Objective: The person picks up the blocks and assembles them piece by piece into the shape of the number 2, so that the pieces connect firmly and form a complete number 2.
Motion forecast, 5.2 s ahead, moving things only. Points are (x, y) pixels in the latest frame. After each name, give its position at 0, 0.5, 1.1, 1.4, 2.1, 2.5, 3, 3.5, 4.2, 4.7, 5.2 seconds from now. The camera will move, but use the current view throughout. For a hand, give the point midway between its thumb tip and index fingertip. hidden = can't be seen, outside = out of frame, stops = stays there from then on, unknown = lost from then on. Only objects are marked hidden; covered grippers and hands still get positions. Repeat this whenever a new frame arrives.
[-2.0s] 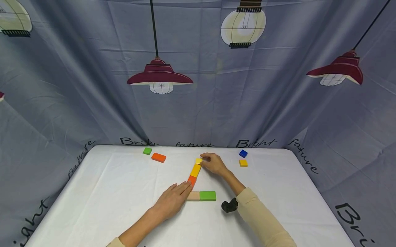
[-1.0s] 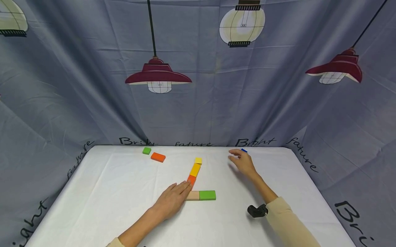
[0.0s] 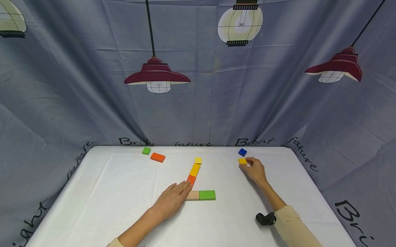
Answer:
yellow square block: (243, 161) (242, 162) (236, 160) (232, 158) (218, 152) (210, 152) (204, 153) (200, 154) stops
right hand: (248, 163) (248, 162) (241, 161) (236, 159) (223, 152) (214, 152) (208, 153) (205, 153) stops

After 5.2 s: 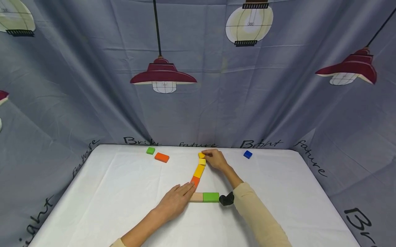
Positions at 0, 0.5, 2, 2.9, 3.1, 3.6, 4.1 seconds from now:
blue square block: (248, 154) (248, 154) (247, 154) (220, 146) (214, 145) (204, 144) (201, 147)
right hand: (207, 155) (215, 151) (252, 155) (225, 147) (219, 145) (209, 145) (205, 147)

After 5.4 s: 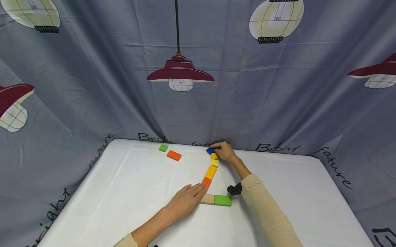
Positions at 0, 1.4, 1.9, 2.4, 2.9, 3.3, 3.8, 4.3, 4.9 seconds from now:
orange rectangular block: (174, 156) (174, 156) (174, 156) (175, 155) (185, 152) (196, 149) stops

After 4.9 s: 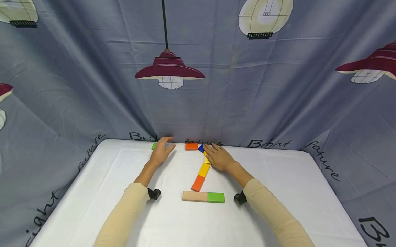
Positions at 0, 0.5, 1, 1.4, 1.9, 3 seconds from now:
green square block: (154, 146) (156, 147) (157, 147) (167, 147) (178, 147) hidden
left hand: (178, 142) (158, 146) (159, 148) (169, 147) (179, 147) unknown

